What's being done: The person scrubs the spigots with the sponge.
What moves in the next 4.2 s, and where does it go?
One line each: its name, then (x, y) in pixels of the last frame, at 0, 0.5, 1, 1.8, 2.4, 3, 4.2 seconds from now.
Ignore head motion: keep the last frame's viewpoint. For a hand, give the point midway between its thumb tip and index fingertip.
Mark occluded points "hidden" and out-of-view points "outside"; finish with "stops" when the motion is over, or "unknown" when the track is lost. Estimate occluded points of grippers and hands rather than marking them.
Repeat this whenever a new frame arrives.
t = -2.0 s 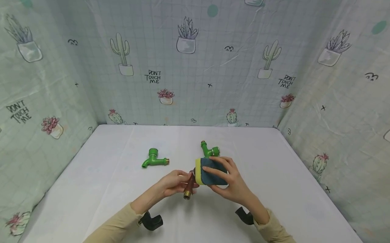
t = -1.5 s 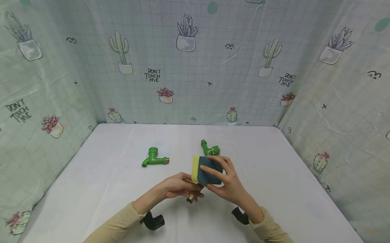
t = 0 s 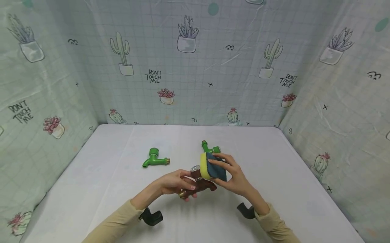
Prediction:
yellow and dark green sponge: (213, 167) (206, 167) (228, 167) (249, 166) (248, 167) (247, 168) (249, 171)
brown spigot: (199, 184) (198, 184) (189, 165) (190, 160) stops
left hand: (197, 186) (196, 181) (181, 169) (184, 158) (182, 154) (178, 149) (212, 154)
right hand: (209, 172) (203, 173) (224, 171) (247, 170) (246, 171) (244, 172) (247, 175)

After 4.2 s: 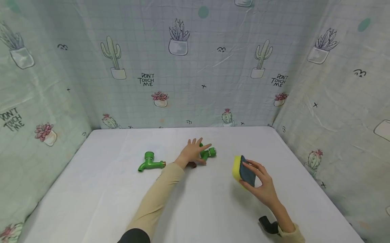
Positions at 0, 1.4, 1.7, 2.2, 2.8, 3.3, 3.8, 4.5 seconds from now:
yellow and dark green sponge: (244, 171) (236, 168) (230, 167) (222, 170) (213, 173) (212, 168) (209, 177) (218, 165)
green spigot: (207, 153) (211, 154) (206, 160) (200, 169) (194, 175) (200, 182) (196, 165) (199, 174)
left hand: (207, 155) (209, 151) (201, 156) (195, 165) (191, 163) (196, 168) (191, 159) (190, 163)
right hand: (241, 174) (233, 171) (226, 171) (216, 175) (207, 179) (207, 173) (203, 181) (211, 170)

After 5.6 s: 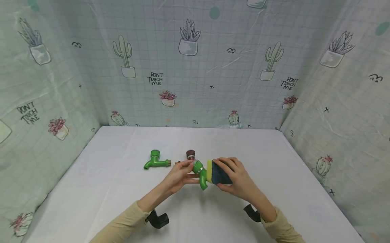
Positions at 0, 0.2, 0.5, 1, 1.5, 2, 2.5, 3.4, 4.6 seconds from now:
yellow and dark green sponge: (219, 172) (225, 167) (222, 169) (221, 175) (228, 168) (230, 166) (223, 172) (221, 168) (216, 173)
green spigot: (202, 174) (204, 172) (203, 171) (202, 172) (207, 173) (205, 170) (203, 174) (203, 176) (202, 165)
left hand: (195, 163) (194, 163) (194, 161) (196, 161) (197, 160) (198, 163) (200, 168) (202, 171) (195, 159)
right hand: (215, 174) (221, 170) (218, 174) (215, 179) (222, 171) (225, 168) (217, 174) (216, 169) (210, 173)

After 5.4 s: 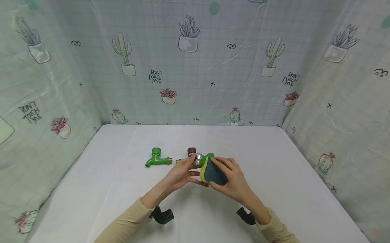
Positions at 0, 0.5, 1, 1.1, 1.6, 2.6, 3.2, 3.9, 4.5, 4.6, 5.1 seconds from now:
yellow and dark green sponge: (214, 171) (223, 159) (216, 173) (216, 172) (225, 161) (229, 169) (226, 169) (225, 166) (224, 165) (223, 167) (224, 172)
green spigot: (204, 161) (207, 171) (202, 166) (202, 166) (206, 168) (204, 171) (203, 172) (203, 164) (206, 171) (204, 168) (198, 161)
left hand: (198, 157) (199, 162) (196, 157) (196, 157) (197, 158) (200, 172) (198, 172) (198, 161) (199, 170) (196, 169) (193, 162)
right hand: (209, 171) (218, 159) (210, 173) (210, 173) (221, 162) (222, 170) (219, 170) (222, 167) (221, 166) (221, 168) (220, 173)

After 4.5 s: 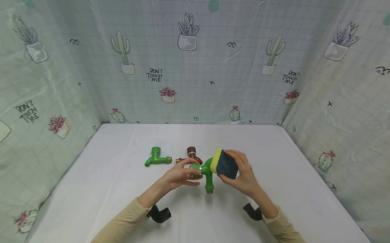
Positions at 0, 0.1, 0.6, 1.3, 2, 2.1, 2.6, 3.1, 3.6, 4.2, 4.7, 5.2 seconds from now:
yellow and dark green sponge: (224, 164) (223, 166) (224, 171) (227, 165) (215, 174) (216, 175) (215, 177) (215, 176) (214, 172) (219, 170) (214, 180) (216, 188)
green spigot: (206, 170) (204, 167) (198, 160) (198, 167) (195, 168) (193, 169) (194, 172) (195, 175) (195, 177) (196, 167) (195, 182) (196, 184)
left hand: (198, 169) (196, 168) (193, 161) (198, 169) (194, 166) (194, 166) (193, 166) (196, 170) (196, 170) (193, 164) (198, 178) (198, 174)
right hand: (221, 165) (221, 167) (220, 172) (225, 165) (211, 176) (210, 177) (210, 180) (209, 178) (208, 174) (213, 175) (212, 183) (212, 186)

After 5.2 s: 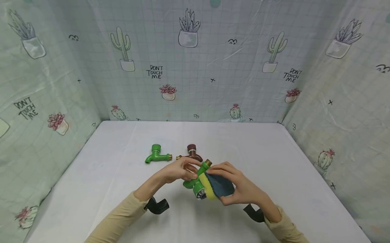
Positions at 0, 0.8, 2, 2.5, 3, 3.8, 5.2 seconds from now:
yellow and dark green sponge: (216, 186) (216, 180) (221, 173) (231, 164) (242, 168) (253, 167) hidden
green spigot: (196, 182) (196, 171) (198, 171) (197, 170) (195, 159) (213, 150) (220, 155)
left hand: (199, 172) (195, 163) (196, 164) (194, 163) (188, 150) (206, 144) unknown
right hand: (212, 185) (210, 181) (215, 174) (225, 166) (236, 169) (249, 167) unknown

